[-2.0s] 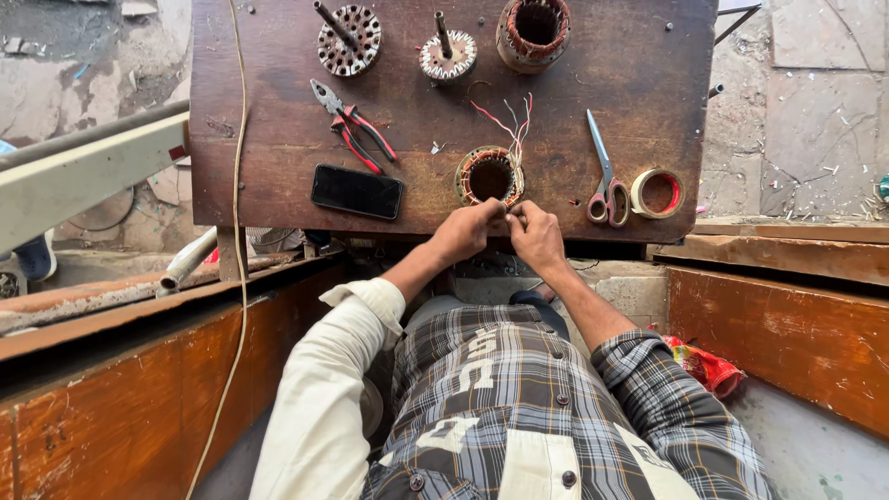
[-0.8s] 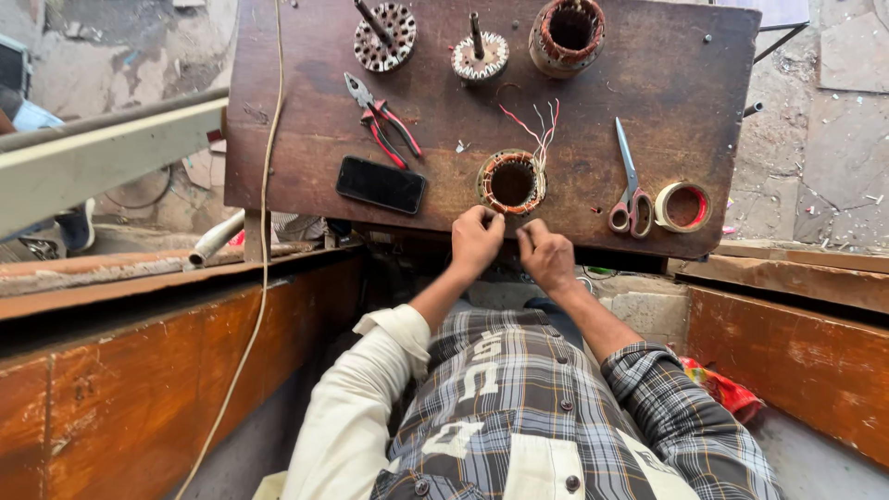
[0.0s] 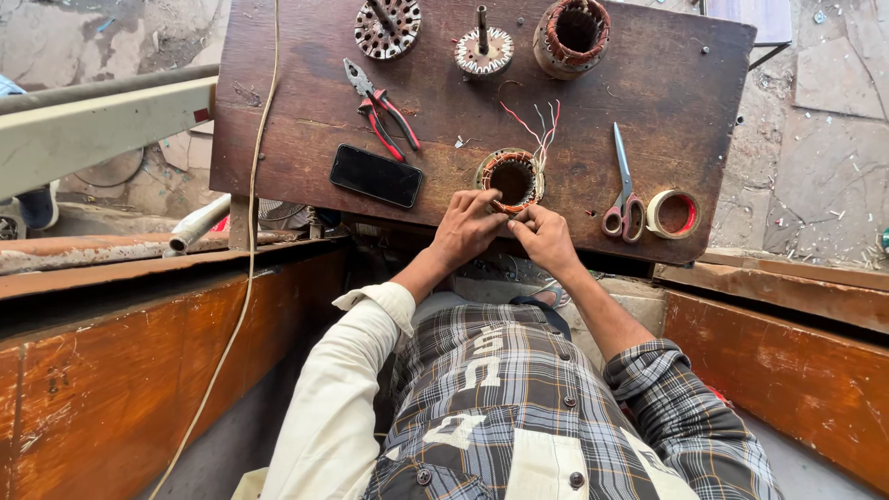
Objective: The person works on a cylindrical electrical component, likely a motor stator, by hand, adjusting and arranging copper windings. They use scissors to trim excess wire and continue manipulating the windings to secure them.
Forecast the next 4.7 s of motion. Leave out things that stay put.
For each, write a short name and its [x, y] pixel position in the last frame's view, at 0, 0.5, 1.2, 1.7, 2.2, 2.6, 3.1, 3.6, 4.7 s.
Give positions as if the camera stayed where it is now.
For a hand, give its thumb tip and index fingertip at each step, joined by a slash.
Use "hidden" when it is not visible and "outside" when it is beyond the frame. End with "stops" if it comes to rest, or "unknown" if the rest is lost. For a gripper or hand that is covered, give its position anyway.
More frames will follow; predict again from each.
left hand: [500, 229]/[505, 216] [496, 223]/[495, 218] [499, 230]/[523, 210] [513, 224]/[508, 220] [510, 227]/[507, 213] [502, 223]/[494, 220] [503, 222]/[510, 214] [505, 221]/[504, 219] [498, 215]/[496, 214]
right hand: [513, 223]/[518, 226] [529, 221]/[535, 225] [518, 227]/[522, 221] [515, 221]/[521, 223] [516, 225]/[523, 222] [524, 223]/[529, 225] [524, 223]/[530, 227] [528, 210]/[534, 216] [523, 212]/[530, 214]

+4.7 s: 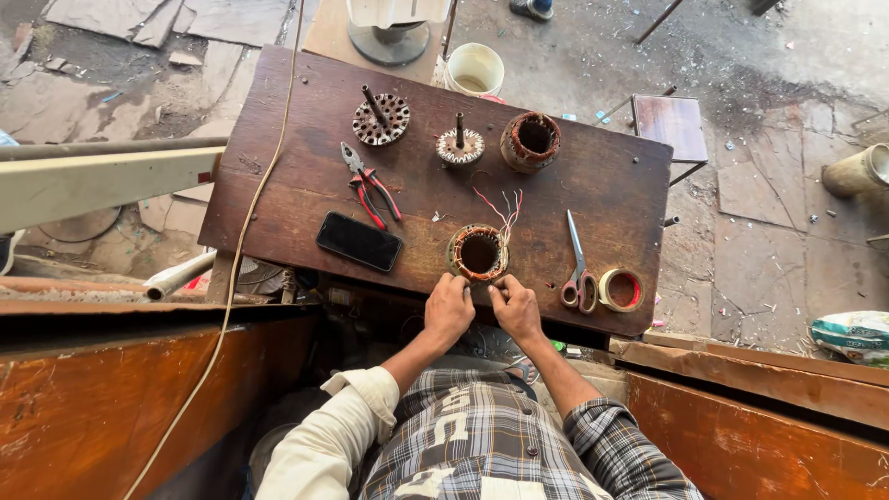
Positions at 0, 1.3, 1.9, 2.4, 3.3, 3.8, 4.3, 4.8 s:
left hand: [469, 287]/[466, 286] [475, 280]/[474, 279] [479, 295]/[475, 287] [478, 293]/[471, 286] [470, 294]/[472, 286] [469, 292]/[466, 287] [460, 276]/[454, 270] [486, 287]/[496, 269]
right hand: [491, 286]/[497, 289] [473, 304]/[477, 302] [483, 294]/[486, 299] [486, 294]/[490, 298] [489, 288]/[493, 291] [490, 288]/[495, 290] [489, 283]/[493, 281] [501, 337]/[503, 322]

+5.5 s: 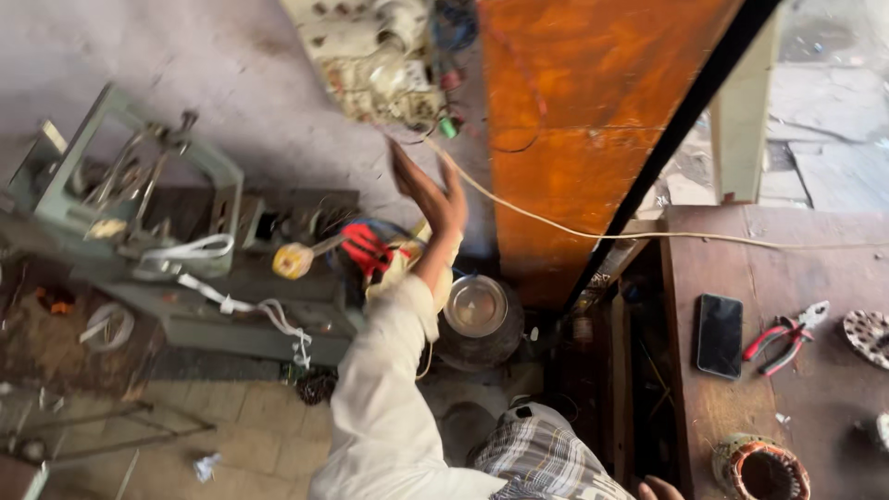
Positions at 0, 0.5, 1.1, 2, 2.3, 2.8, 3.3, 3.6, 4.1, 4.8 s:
scissors with reddish-brown handles: outside outside outside outside outside outside outside [731, 499] [735, 492] outside
left hand: [448, 159]/[395, 147] [484, 157]/[432, 135] outside/[750, 454] [699, 454]/[713, 458] [712, 489]/[718, 452] [723, 477]/[712, 468] [729, 458]/[724, 458] [727, 455]/[723, 458] [732, 460]/[728, 454] [768, 415]/[757, 413]
right hand: [635, 459]/[644, 450] outside/[696, 497] outside outside outside outside outside/[666, 496] outside/[693, 476] outside/[699, 460] outside

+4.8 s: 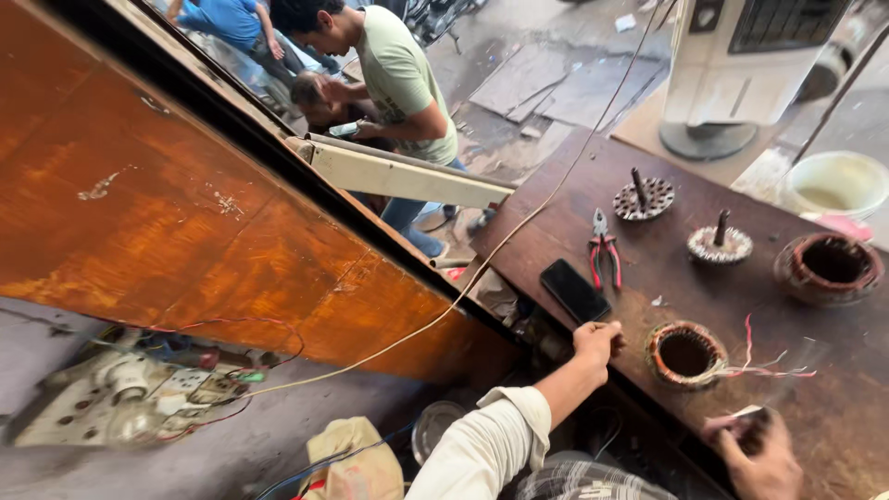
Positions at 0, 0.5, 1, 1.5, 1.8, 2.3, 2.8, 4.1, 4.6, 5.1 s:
copper-wound stator with red and white lead wires: [685, 356] [678, 358] [676, 357] [669, 352] stops
scissors with reddish-brown handles: [736, 421] [806, 425] [806, 425] [806, 425] [806, 425] [795, 423] [820, 447] [730, 435] stops
left hand: [623, 313]/[618, 319] [649, 342]/[671, 326] [638, 380]/[653, 367] [647, 393]/[659, 355] [659, 388]/[677, 381] [683, 400]/[703, 395] [726, 419]/[725, 415] [742, 393]/[746, 394] [746, 402]/[747, 408] [738, 391]/[739, 401]
right hand: [712, 424]/[745, 403] [672, 403]/[690, 383] [652, 383]/[662, 374] [704, 370]/[739, 376] [717, 348]/[725, 348] [788, 426]/[807, 424] [785, 451]/[812, 443] [689, 451]/[751, 447] [709, 452]/[766, 445] [687, 453]/[749, 436]

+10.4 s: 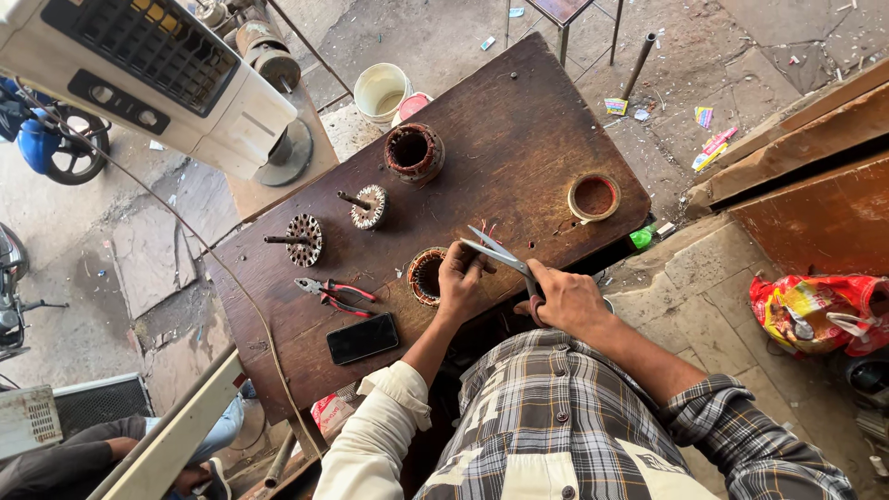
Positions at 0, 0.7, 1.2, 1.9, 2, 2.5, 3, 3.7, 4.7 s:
copper-wound stator with red and white lead wires: [431, 275] [429, 276] [426, 276] [425, 276] [421, 276] [405, 279] [405, 279] [405, 279] [445, 283]
scissors with reddish-brown handles: [518, 267] [513, 271] [530, 251] [531, 245] [551, 251] stops
left hand: [485, 254]/[483, 248] [482, 254]/[483, 251] [480, 249]/[481, 244] [422, 288]/[395, 275] [437, 297]/[408, 279] [444, 322]/[399, 304] [413, 350]/[377, 340] [444, 314]/[435, 314] [407, 274]/[434, 263]
right hand: [529, 301]/[534, 258] [512, 307]/[523, 262] [506, 293]/[536, 249] [524, 247]/[521, 231] [481, 250]/[472, 237] [379, 258]/[381, 204] [376, 314]/[361, 265] [449, 246]/[462, 210] [477, 276]/[480, 248]

